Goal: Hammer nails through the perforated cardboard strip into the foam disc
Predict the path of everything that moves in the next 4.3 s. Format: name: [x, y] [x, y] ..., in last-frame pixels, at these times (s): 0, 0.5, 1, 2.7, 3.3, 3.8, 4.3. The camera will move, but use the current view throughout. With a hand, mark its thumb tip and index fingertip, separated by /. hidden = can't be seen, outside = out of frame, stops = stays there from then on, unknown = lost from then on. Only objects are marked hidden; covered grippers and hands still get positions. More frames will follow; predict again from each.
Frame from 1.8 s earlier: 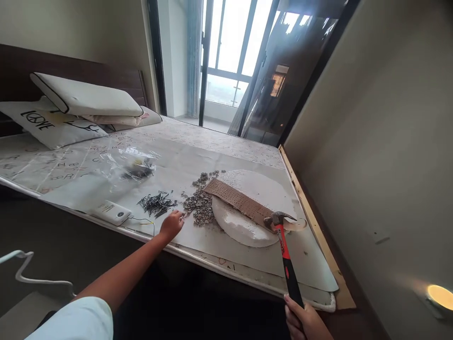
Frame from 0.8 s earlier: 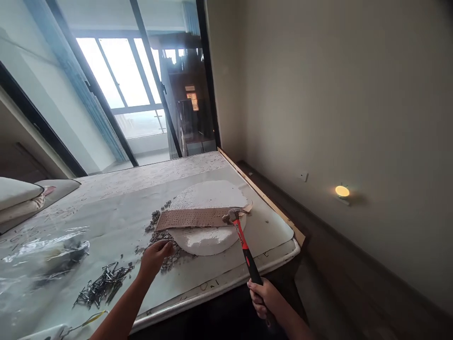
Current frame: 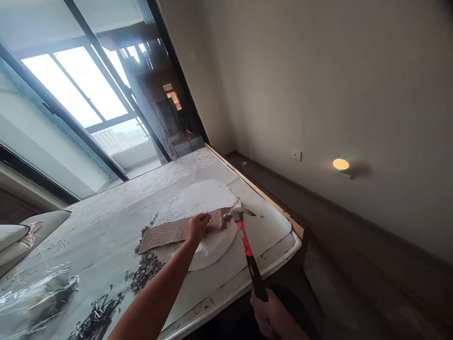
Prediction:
red and black claw hammer: [250, 256] [251, 255] [250, 244] hidden [236, 223] [235, 234] [234, 248]
dark metal nail: [210, 218] [213, 219] [214, 220] [213, 221] [212, 220] [209, 221] [200, 224]
left hand: [210, 216]/[211, 219] [212, 216]/[213, 219] [214, 219]/[216, 221] [215, 224]/[218, 227] [214, 225]/[217, 229] [210, 225]/[211, 222] [198, 225]/[203, 223]
right hand: [249, 295]/[255, 304] [249, 291]/[257, 302] [251, 281]/[261, 287] unknown

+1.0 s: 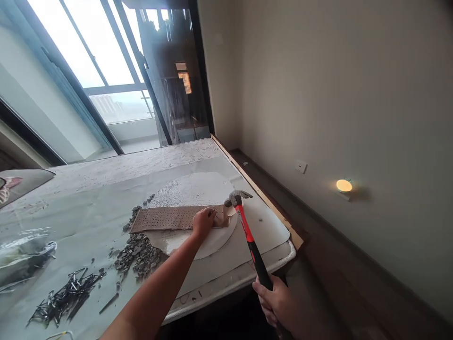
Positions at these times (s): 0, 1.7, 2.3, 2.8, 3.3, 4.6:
red and black claw hammer: [251, 244] hidden [243, 221] [239, 231] [235, 245] [238, 259]
dark metal nail: [214, 213] [213, 214] [213, 213] [209, 213] [201, 214] hidden
left hand: [215, 212]/[216, 214] [214, 217]/[217, 220] [214, 218]/[215, 223] [210, 217]/[211, 215] [199, 215]/[204, 214] [103, 310]/[109, 309]

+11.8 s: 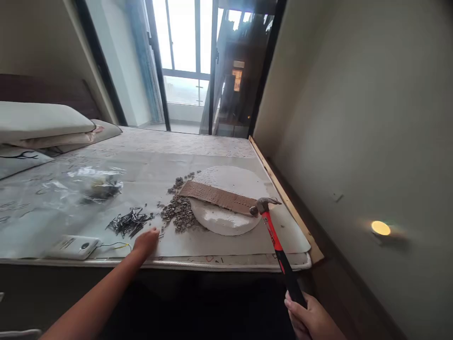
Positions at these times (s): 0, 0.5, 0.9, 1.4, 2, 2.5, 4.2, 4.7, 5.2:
red and black claw hammer: hidden [311, 251] [318, 252] [316, 245] [314, 247] [317, 247] [279, 215] [283, 208] hidden
dark metal nail: [159, 233] [215, 208] [262, 194] [263, 196] [263, 196] [264, 196] [255, 200] [254, 197] [252, 193]
left hand: [157, 238]/[159, 242] [212, 204]/[210, 209] [255, 193]/[246, 201] [256, 194]/[250, 201] [257, 194]/[250, 200] [258, 194]/[251, 201] [256, 208]/[253, 210] unknown

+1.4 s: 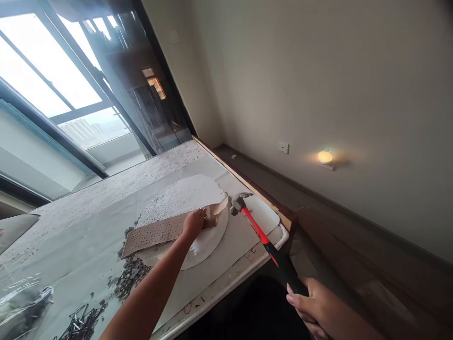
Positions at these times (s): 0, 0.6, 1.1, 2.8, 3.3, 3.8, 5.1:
red and black claw hammer: [267, 243] [267, 247] [267, 247] [217, 238] [218, 227] hidden [196, 290]
dark metal nail: [205, 212] [206, 212] [206, 212] [202, 221] [196, 221] [188, 221] hidden
left hand: [205, 209]/[204, 220] [206, 209]/[204, 219] [207, 208]/[205, 219] [214, 222]/[213, 226] unknown
right hand: [283, 297]/[290, 300] [280, 298]/[288, 298] [281, 300]/[292, 301] [239, 269]/[247, 266] [238, 266]/[250, 263] unknown

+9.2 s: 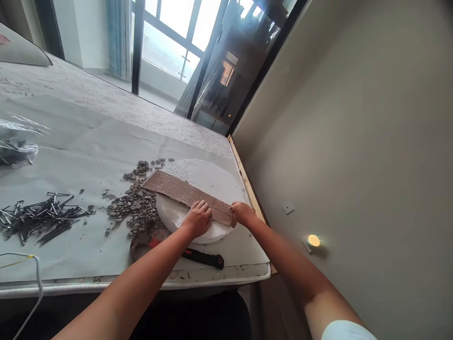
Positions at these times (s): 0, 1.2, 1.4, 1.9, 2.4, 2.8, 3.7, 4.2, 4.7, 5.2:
left hand: [212, 217]/[212, 215] [208, 217]/[210, 214] [207, 216]/[210, 213] [207, 215]/[209, 212] [225, 217]/[223, 205] [225, 217]/[223, 206] [228, 207]/[228, 196] stops
right hand: [233, 214]/[232, 213] [230, 223]/[228, 217] [230, 222]/[228, 216] [227, 221]/[226, 214] [221, 219]/[224, 214] [222, 219]/[222, 211] unknown

